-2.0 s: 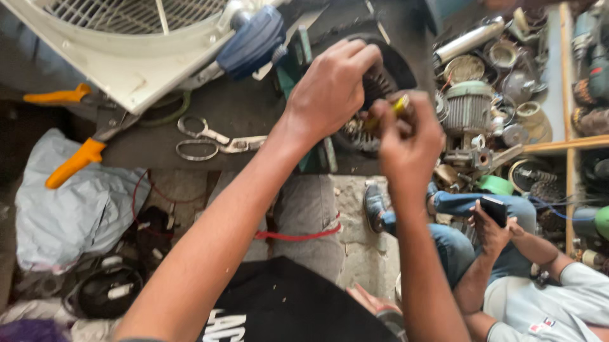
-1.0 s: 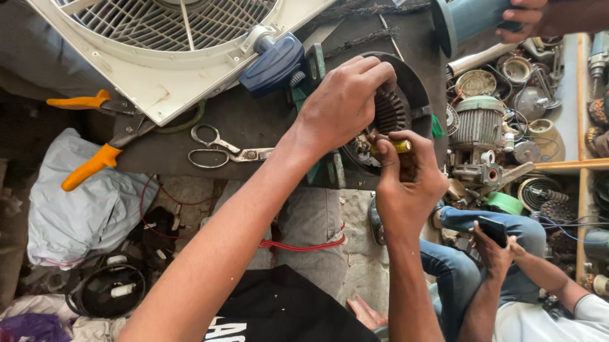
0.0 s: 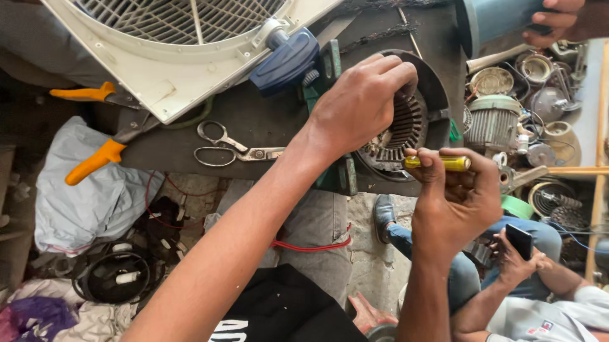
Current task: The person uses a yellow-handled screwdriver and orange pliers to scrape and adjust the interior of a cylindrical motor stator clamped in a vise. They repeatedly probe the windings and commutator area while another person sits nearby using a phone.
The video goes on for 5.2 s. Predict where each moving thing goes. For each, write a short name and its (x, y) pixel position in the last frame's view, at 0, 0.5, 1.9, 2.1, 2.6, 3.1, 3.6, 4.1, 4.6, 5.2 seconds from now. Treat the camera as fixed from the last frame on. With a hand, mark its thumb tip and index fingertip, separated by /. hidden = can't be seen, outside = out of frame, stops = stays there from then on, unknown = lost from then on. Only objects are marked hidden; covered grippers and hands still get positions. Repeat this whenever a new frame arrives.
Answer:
yellow-handled screwdriver: (419, 162) (403, 160) (396, 142) (403, 130) (414, 158) (398, 157) (390, 153) (401, 143) (376, 170) (397, 157)
left hand: (392, 90)/(403, 85) (387, 94)/(400, 88) (381, 95)/(394, 89) (382, 92)/(394, 86) (382, 92)/(394, 88) (384, 89)/(396, 88) (382, 94)/(398, 82) (379, 93)/(394, 86) stops
right hand: (432, 148)/(450, 148) (406, 147)/(425, 153) (398, 129)/(410, 131) (404, 112)/(412, 115) (424, 155)/(433, 152) (406, 150)/(417, 142) (384, 151)/(396, 142) (396, 134)/(408, 129) (373, 166)/(380, 161) (408, 147)/(419, 135)

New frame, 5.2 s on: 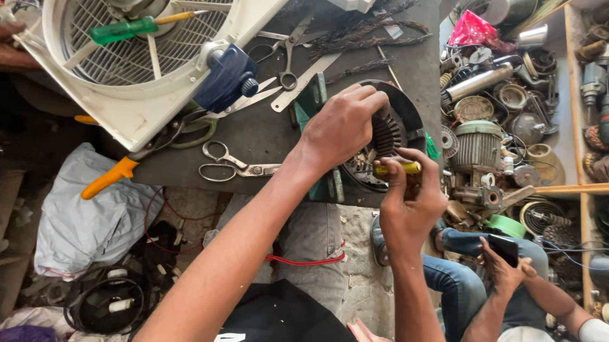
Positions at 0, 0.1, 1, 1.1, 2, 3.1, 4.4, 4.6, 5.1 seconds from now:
yellow-handled screwdriver: (386, 168) (388, 168) (373, 168) (367, 165) (441, 143) (365, 179) (360, 167) (365, 169) (387, 165)
right hand: (395, 159)/(404, 148) (394, 158)/(402, 151) (362, 161)/(374, 155) (361, 166)/(374, 156) (470, 150)/(479, 142) (367, 183)/(373, 174) (366, 171)/(371, 162) (376, 174)/(380, 163) (396, 159)/(408, 145)

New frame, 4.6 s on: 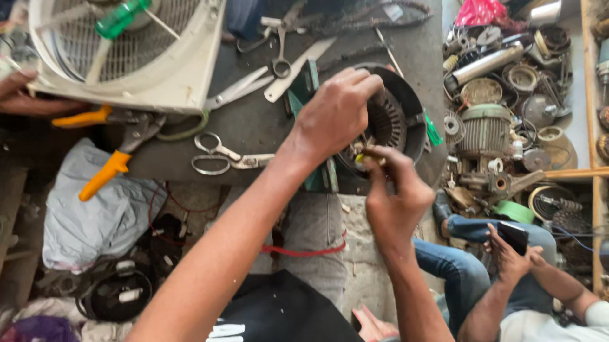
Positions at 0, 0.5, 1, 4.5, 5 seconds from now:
yellow-handled screwdriver: (362, 158) (384, 153) (356, 158) hidden hidden
right hand: (373, 163)/(377, 151) (394, 147)/(406, 131) (358, 164)/(367, 157) unknown

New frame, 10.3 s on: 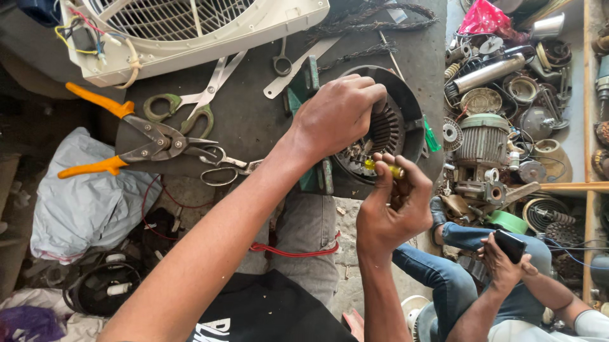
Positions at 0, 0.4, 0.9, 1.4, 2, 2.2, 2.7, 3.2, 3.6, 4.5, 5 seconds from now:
yellow-handled screwdriver: (374, 166) (362, 177) (459, 204) (430, 236) (425, 233) (424, 232) (420, 232) (434, 244) (438, 212) (386, 69) (385, 66)
orange-handled pliers: hidden hidden (435, 118) (435, 118) (435, 118) (435, 118) (435, 118) (435, 118) (435, 118) (411, 101) (499, 138)
left hand: (367, 104)/(374, 104) (368, 107)/(375, 106) (370, 146)/(373, 139) (356, 143)/(361, 145) (339, 119)/(352, 123) (347, 129)/(357, 133) (362, 114)/(364, 111) (479, 33)/(497, 19) (452, 222)/(470, 186) (387, 78)/(370, 72) (384, 74)/(371, 66)
right hand: (382, 162)/(399, 157) (358, 177)/(374, 178) (460, 208)/(484, 212) (429, 239)/(448, 236) (423, 236)/(443, 231) (422, 234)/(443, 229) (419, 235)/(438, 230) (432, 247)/(456, 242) (443, 219)/(463, 210) (407, 131)/(418, 121) (488, 153)/(486, 131)

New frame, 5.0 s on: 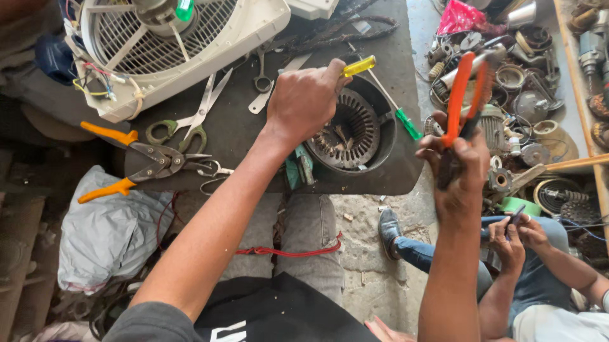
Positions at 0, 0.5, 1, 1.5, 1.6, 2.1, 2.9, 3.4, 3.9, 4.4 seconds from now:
yellow-handled screwdriver: (346, 71) (348, 70) (348, 66) (350, 63) (349, 64) (348, 66) (339, 98) (334, 105) (336, 105) hidden
orange-handled pliers: (461, 119) (400, 132) (382, 136) (368, 131) (387, 131) (398, 133) (413, 121) (399, 115) (390, 117) (355, 122)
left hand: (346, 78)/(335, 74) (348, 77)/(337, 73) (350, 73)/(339, 67) (350, 71)/(339, 65) (351, 71)/(340, 65) (351, 71)/(340, 66) (349, 134)/(327, 90) (332, 147)/(320, 93) (322, 144)/(320, 91) (331, 140)/(325, 92)
right hand: (453, 134)/(452, 116) (433, 113)/(404, 104) (404, 139)/(401, 110) (383, 125)/(411, 118) (410, 126)/(442, 121) (447, 116)/(431, 108) (445, 115)/(414, 102) (441, 113)/(393, 101) (428, 124)/(389, 115) (365, 126)/(352, 125)

